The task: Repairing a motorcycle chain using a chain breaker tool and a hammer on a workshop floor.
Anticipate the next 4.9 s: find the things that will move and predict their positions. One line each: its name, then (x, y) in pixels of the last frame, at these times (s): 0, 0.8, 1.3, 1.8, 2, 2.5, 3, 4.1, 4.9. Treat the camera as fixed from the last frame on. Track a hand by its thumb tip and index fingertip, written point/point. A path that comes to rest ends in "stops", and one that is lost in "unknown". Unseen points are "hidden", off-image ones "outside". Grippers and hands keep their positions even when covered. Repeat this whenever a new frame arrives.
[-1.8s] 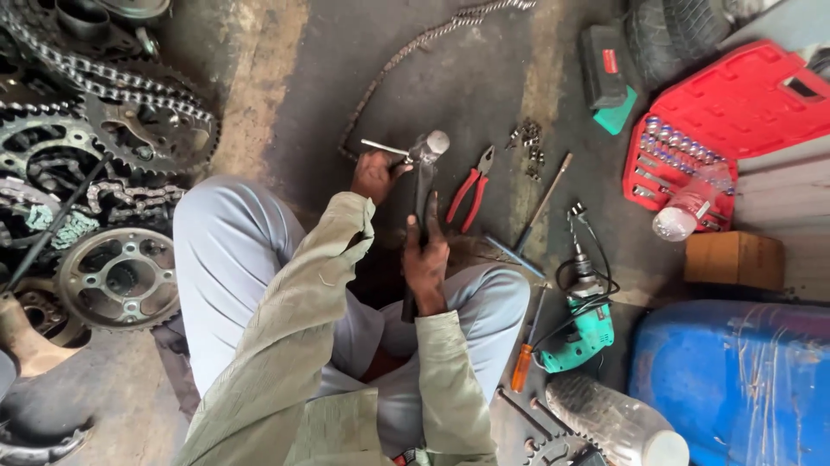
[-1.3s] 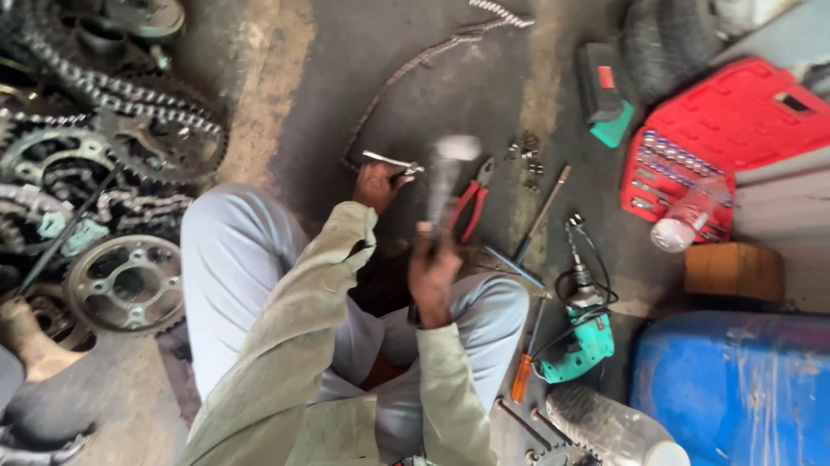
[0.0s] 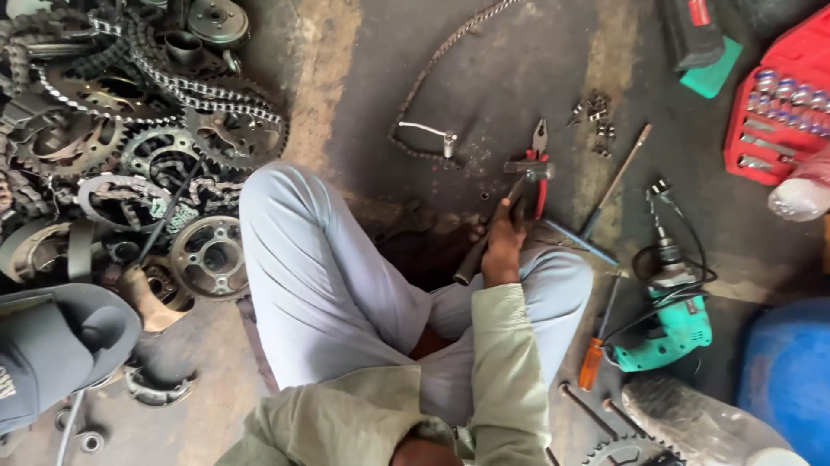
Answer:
steel hammer with dark handle: (510, 207) (510, 208) (511, 208) (513, 214) (513, 215) (507, 214) (506, 216) (456, 210) (476, 194)
chain breaker tool with silver handle: (444, 137) (444, 137) (444, 137) (444, 137) (451, 146) (448, 150) (450, 158) (453, 161) (445, 168)
left hand: (515, 279)/(505, 240) (490, 230)/(513, 217) (513, 238)/(526, 221) (455, 162)/(443, 153) (458, 164)/(450, 151) (461, 163)/(458, 153) (458, 169)/(456, 161) (464, 175)/(460, 163) (456, 175)/(451, 164)
right hand: (505, 199)/(503, 200) (505, 202)/(517, 196) (508, 202)/(511, 200) (512, 205)/(510, 206) (512, 209)/(515, 206) (504, 210)/(516, 203) (504, 207)/(514, 200) (445, 226)/(475, 198) (461, 209)/(483, 184)

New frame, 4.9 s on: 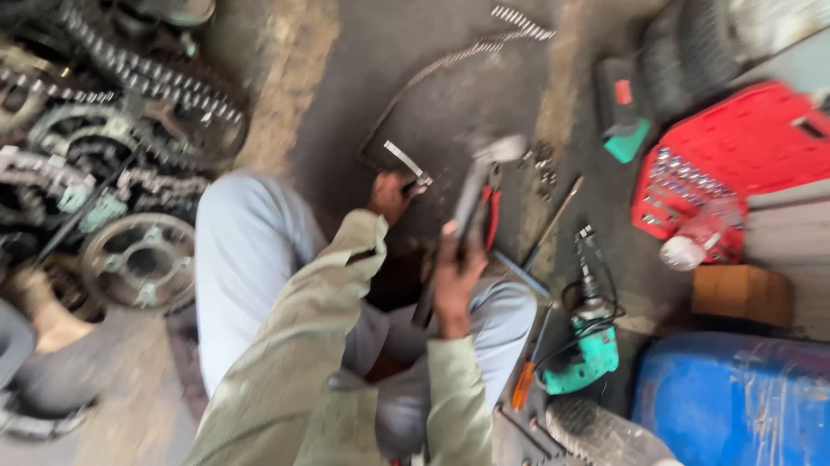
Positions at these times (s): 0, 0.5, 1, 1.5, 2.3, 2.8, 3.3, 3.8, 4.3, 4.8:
steel hammer with dark handle: (467, 210) (505, 250) (495, 241) (499, 234) stops
chain breaker tool with silver handle: (416, 176) (446, 206) (437, 224) stops
length of motorcycle chain: (421, 75) (421, 75) (421, 75) (443, 61) (432, 60) (451, 58) (462, 44) (454, 50) (454, 58) (459, 57)
left hand: (424, 184)/(421, 172) (437, 214)/(438, 205) (411, 180)/(412, 178) (415, 182)/(416, 178) (414, 176)/(418, 169) (430, 175)/(434, 167) (414, 148)/(415, 137) (416, 153)/(419, 145) (420, 162)/(424, 155) (421, 164)/(425, 158)
right hand: (446, 222)/(466, 199) (513, 227)/(512, 228) (486, 222)/(490, 228) (458, 216)/(466, 209) (435, 198)/(443, 191) (454, 186)/(460, 168) (430, 176)/(439, 144) (451, 176)/(449, 161) (454, 174)/(457, 152) (444, 165)/(444, 151)

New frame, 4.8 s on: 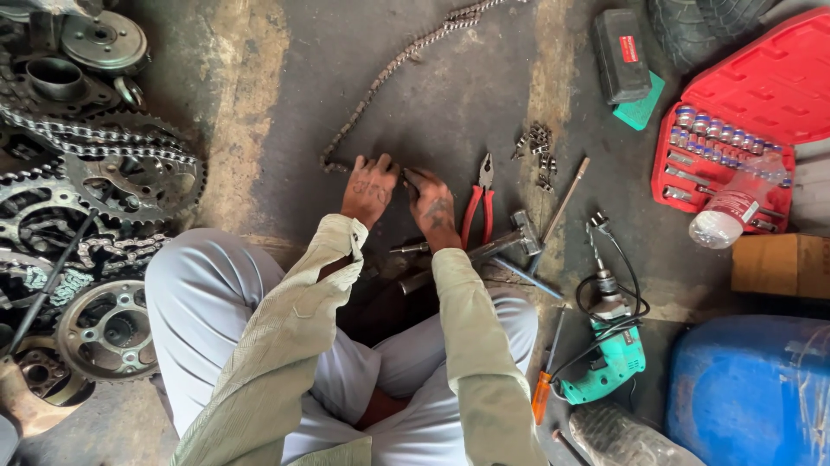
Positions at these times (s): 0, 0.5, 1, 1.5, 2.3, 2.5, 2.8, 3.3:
chain breaker tool with silver handle: (414, 247) (414, 247) (414, 247) (423, 224) (380, 147) (393, 150) (394, 156) (394, 159)
left hand: (386, 181)/(390, 173) (389, 181)/(397, 165) (389, 185)/(394, 166) (417, 239)/(422, 230) (395, 158)/(389, 151) (403, 163)/(394, 152) (398, 167)/(396, 155) (404, 172)/(396, 155)
right hand: (409, 181)/(407, 165) (413, 182)/(409, 172) (415, 185)/(412, 176) (427, 204)/(408, 179) (427, 208)/(412, 180) (426, 203)/(409, 180) (429, 207)/(407, 181) (426, 215)/(415, 187)

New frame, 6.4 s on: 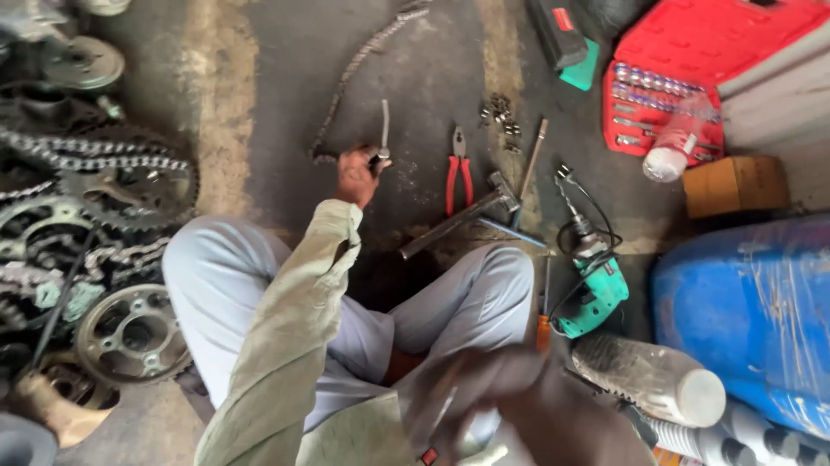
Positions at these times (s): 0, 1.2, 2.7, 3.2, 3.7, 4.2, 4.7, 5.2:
steel hammer with dark handle: (463, 217) (440, 214) (425, 186) (404, 203) (395, 196) (404, 196) (404, 196) (392, 200)
left hand: (385, 156)/(387, 151) (382, 165)/(380, 152) stops

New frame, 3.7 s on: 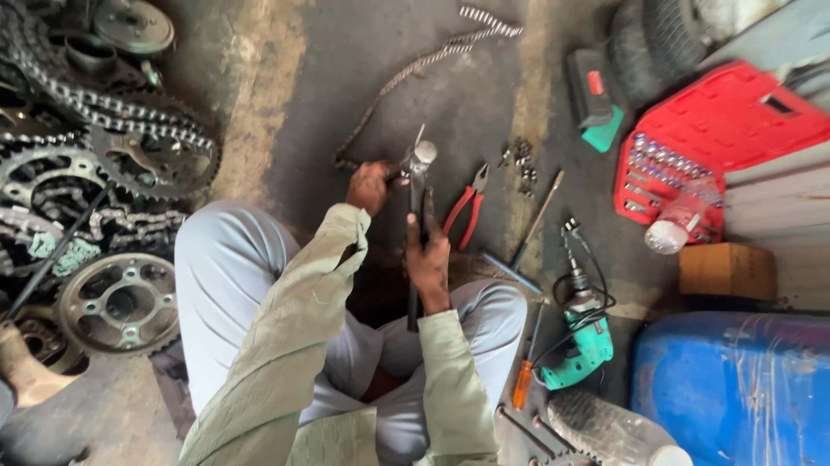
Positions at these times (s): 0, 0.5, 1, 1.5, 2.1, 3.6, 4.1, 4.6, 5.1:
steel hammer with dark handle: (416, 214) (426, 215) (425, 215) (413, 217) (428, 216) (477, 208) (427, 220) (425, 215) (414, 213)
chain breaker tool with silver handle: (406, 166) (415, 169) (413, 168) (403, 172) (409, 173) (420, 172) (407, 174) (409, 176) (400, 184)
left hand: (400, 175)/(395, 167) (411, 181)/(400, 168) (406, 175)/(401, 166) (405, 182)/(399, 169) (407, 178)/(402, 164) (420, 181)/(410, 167) (407, 183)/(396, 169) (410, 182)/(401, 169) (401, 192)/(385, 175)
right hand: (411, 216)/(430, 192) (424, 221)/(448, 195) (417, 222)/(438, 199) (407, 222)/(430, 201) (422, 220)/(443, 203) (457, 227)/(498, 198) (420, 224)/(442, 202) (418, 220)/(440, 198) (411, 216)/(429, 194)

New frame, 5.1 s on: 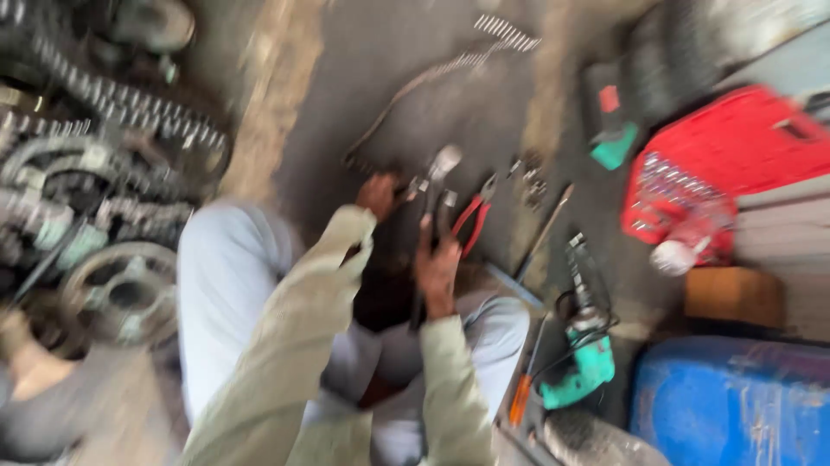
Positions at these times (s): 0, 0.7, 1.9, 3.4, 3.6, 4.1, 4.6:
steel hammer with dark handle: (429, 217) (465, 243) (460, 243) (460, 243) (460, 243) hidden hidden
chain breaker tool with silver handle: (415, 186) (406, 190) (406, 207) (406, 207) (406, 207) (406, 207) hidden
length of motorcycle chain: (410, 87) (407, 94) (418, 140) stops
left hand: (416, 195)/(400, 176) (412, 200)/(393, 182) (180, 269)/(181, 264) (326, 289)/(325, 284) (328, 295)/(328, 285) (353, 281)/(354, 264) (431, 192)/(426, 166)
right hand: (427, 221)/(446, 200) (460, 229)/(481, 223) (408, 241)/(415, 228) (432, 244)/(440, 233) (436, 240)/(442, 229) (424, 224)/(431, 210) (414, 186)/(424, 171)

